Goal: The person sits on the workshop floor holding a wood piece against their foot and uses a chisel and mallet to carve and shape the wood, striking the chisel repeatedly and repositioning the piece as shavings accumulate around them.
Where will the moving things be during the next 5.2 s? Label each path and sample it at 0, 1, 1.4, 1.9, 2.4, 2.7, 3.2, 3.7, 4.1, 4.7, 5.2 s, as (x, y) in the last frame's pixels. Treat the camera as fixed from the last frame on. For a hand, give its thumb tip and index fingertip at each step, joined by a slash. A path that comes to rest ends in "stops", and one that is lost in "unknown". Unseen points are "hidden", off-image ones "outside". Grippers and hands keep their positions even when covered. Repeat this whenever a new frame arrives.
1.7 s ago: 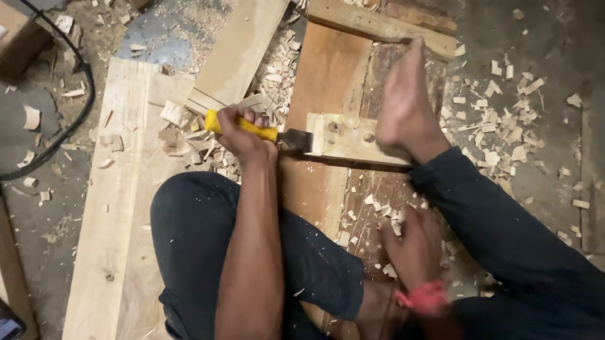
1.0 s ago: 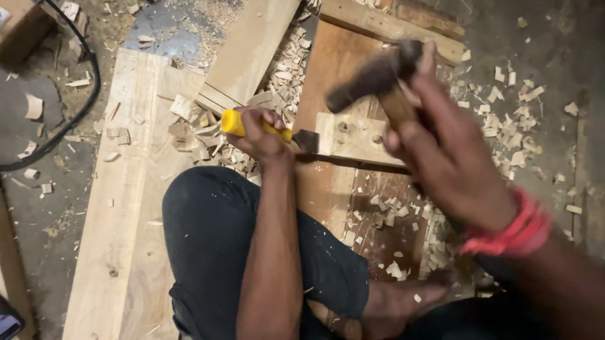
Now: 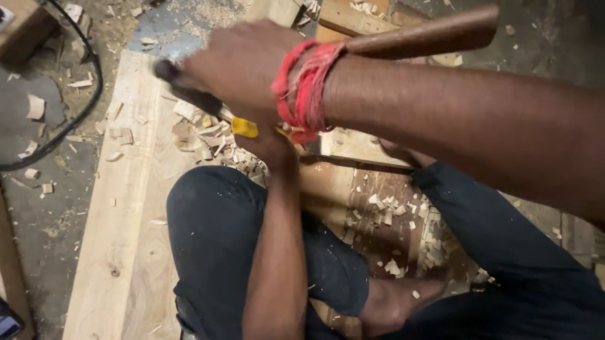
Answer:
yellow-handled chisel: (269, 132) (261, 125) (281, 142) (285, 143) (295, 83) (328, 120) (274, 130) (274, 121) (303, 84) (336, 114) (330, 107)
ball-peen hammer with wooden handle: (284, 61) (302, 64) (300, 80) (310, 99) (442, 254) (416, 275) (405, 255) (388, 235) (387, 257) (376, 265) (377, 267)
left hand: (260, 113)/(252, 104) (267, 108)/(256, 95) (275, 116)/(265, 106) (283, 124)/(270, 118) (303, 61)/(295, 67) (373, 150)/(361, 122) (327, 151)/(306, 112) (317, 105)/(300, 95) (333, 81)/(318, 86) (360, 112)/(349, 117) (352, 101)/(343, 103)
right hand: (216, 93)/(199, 78) (250, 109)/(211, 81) (231, 97)/(228, 86) (270, 124)/(254, 109) (473, 50)/(443, 51) (406, 129)/(450, 70) (391, 120)/(422, 78) (384, 103)/(403, 84) (381, 108)/(391, 101) (366, 229)/(362, 238) (366, 231)/(362, 241)

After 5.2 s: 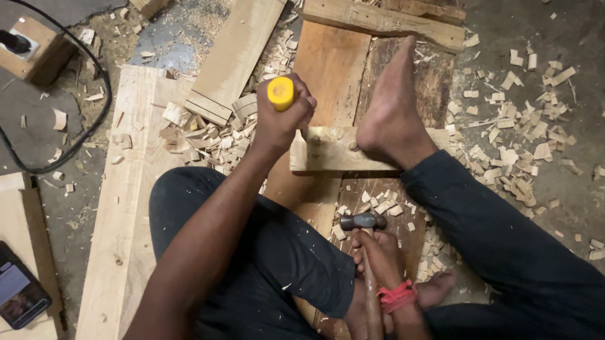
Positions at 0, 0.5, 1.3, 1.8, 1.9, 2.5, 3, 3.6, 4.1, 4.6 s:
yellow-handled chisel: (288, 106) (285, 115) (290, 116) (303, 112) (307, 111) (308, 95) (313, 113) (311, 126) (303, 120) (306, 132)
ball-peen hammer with wooden handle: (370, 272) (369, 274) (381, 264) (491, 132) (528, 153) (432, 152) (440, 162) (369, 133) (427, 176) (425, 176)
left hand: (311, 99)/(301, 102) (303, 108)/(298, 109) (313, 112)/(304, 118) (327, 111)/(318, 115) (330, 110)/(321, 116) (335, 97)/(324, 101) (338, 115)/(327, 117) (336, 127)/(327, 127) (327, 122)/(319, 125) (330, 138)/(320, 141)
right hand: (359, 233)/(356, 244) (358, 233)/(355, 243) (366, 259)/(365, 247) (397, 106)/(407, 70) (315, 65)/(328, 25) (413, 166)/(427, 169) (414, 174)/(423, 174) (378, 161)/(385, 139) (405, 195)/(406, 184) (396, 195)/(401, 182)

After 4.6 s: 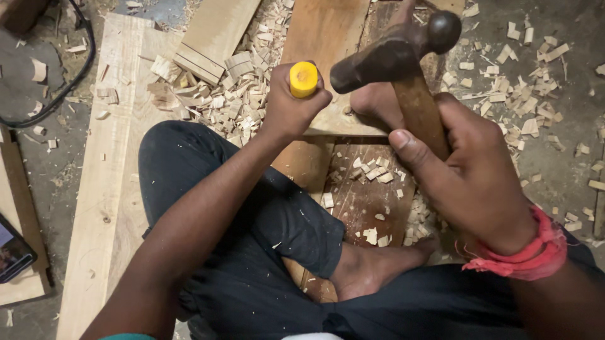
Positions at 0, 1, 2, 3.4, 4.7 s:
yellow-handled chisel: (303, 86) (302, 103) (293, 63) (309, 62) (303, 68)
ball-peen hammer with wooden handle: (424, 118) (370, 113) (409, 189) hidden (355, 159)
left hand: (327, 94)/(317, 96) (327, 106)/(319, 107) (318, 68)/(309, 70) (335, 65)/(323, 60) (324, 67)/(313, 67)
right hand: (395, 137)/(400, 127) (377, 137)/(375, 108) (396, 188)/(393, 190) (351, 54)/outside (352, 165)/(358, 154)

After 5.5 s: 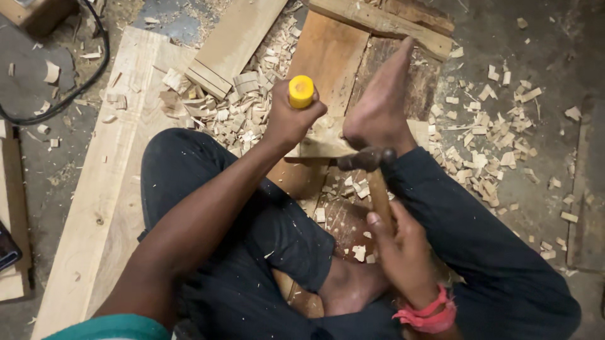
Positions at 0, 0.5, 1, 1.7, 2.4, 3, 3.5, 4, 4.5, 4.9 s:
yellow-handled chisel: (301, 98) (304, 103) (313, 103) (311, 105) (312, 59) (308, 82) (306, 98) (310, 100) (315, 101) (315, 101)
ball-peen hammer with wooden handle: (383, 210) (538, 126) (583, 119) (420, 95) (350, 169) (349, 168) (365, 146) (359, 115) (416, 127) (512, 148)
left hand: (324, 106)/(314, 103) (326, 111)/(317, 111) (333, 113)/(323, 110) (330, 114)/(321, 114) (334, 53)/(328, 56) (329, 92)/(321, 92) (325, 108)/(318, 106) (328, 111)/(320, 107) (334, 115)/(326, 108) (332, 116)/(324, 110)
right hand: (377, 215)/(374, 209) (354, 77)/(367, 50) (355, 78)/(376, 46) (392, 114)/(397, 91) (346, 179)/(358, 171) (343, 173)/(356, 168) (355, 153)/(361, 157) (366, 132)/(367, 110) (373, 111)/(377, 74) (522, 106)/(478, 122)

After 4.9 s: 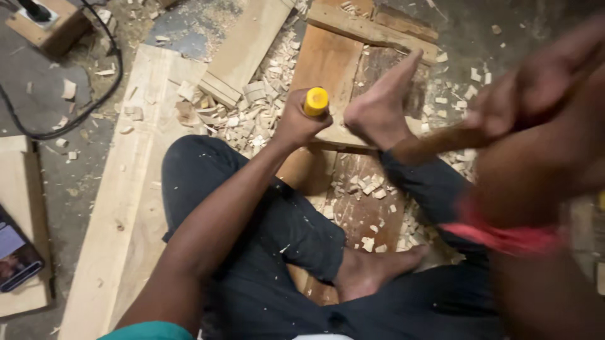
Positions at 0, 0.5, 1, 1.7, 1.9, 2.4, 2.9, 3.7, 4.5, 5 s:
yellow-handled chisel: (315, 107) (299, 88) (257, 90) (268, 104) (268, 103) (274, 104) (288, 101) (277, 115) (282, 120) (279, 130)
ball-peen hammer with wooden handle: (492, 127) (357, 171) (364, 170) (346, 39) (313, 10) (302, 18) (292, 24) (198, 1) (287, 69) (291, 69)
left hand: (331, 120)/(323, 114) (314, 84)/(309, 83) (254, 74)/(259, 81) (252, 85)/(256, 88) (259, 85)/(258, 88) (263, 84)/(262, 87) (285, 82)/(284, 86) (270, 99)/(266, 100) (286, 108)/(290, 113) (267, 115)/(269, 121)
right hand: (496, 93)/(463, 109) (355, 171)/(365, 159) (357, 174)/(364, 158) (328, 43)/(329, 2) (284, 6)/outside (231, 40)/(203, 25) (244, 56)/(223, 48) (220, 27)/outside (251, 101)/(233, 88) (283, 89)/(260, 45)

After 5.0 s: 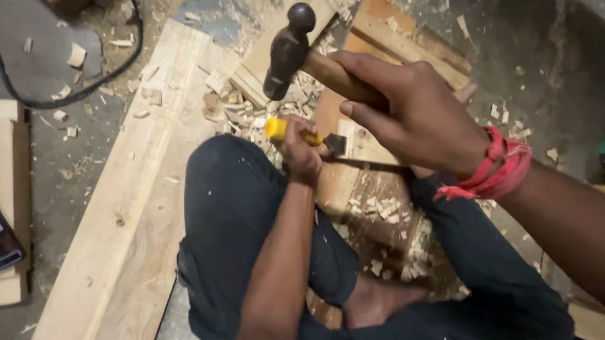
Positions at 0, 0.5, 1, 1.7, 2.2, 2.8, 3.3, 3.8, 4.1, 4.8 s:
yellow-handled chisel: (305, 137) (312, 143) (316, 148) (331, 112) (322, 127) (311, 108) (303, 115) (302, 134) (299, 134) (339, 91)
ball-peen hammer with wooden handle: (364, 93) (310, 83) (368, 121) (424, 297) (400, 322) (386, 323) (385, 326) (377, 308) (349, 280) (360, 275)
short pale wood block with knots: (383, 149) (383, 149) (383, 149) (383, 149) (389, 145) (398, 125) (396, 137) (391, 156) (389, 154) (396, 158)
left hand: (296, 120)/(296, 127) (309, 131)/(307, 129) (314, 139)/(311, 140) (349, 135)/(345, 105) (334, 150)/(333, 119) (340, 110)/(353, 106) (331, 134)/(348, 106) (329, 153)/(346, 130) (327, 153)/(341, 133) (366, 82)/(355, 84)
right hand: (349, 111)/(336, 61) (294, 101)/(269, 47) (314, 147)/(273, 113) (400, 102)/(418, 87) (410, 121)/(425, 113) (505, 58)/(464, 52) (476, 118)/(440, 125) (405, 222)/(400, 203) (344, 292)/(345, 273) (355, 261)/(350, 257)

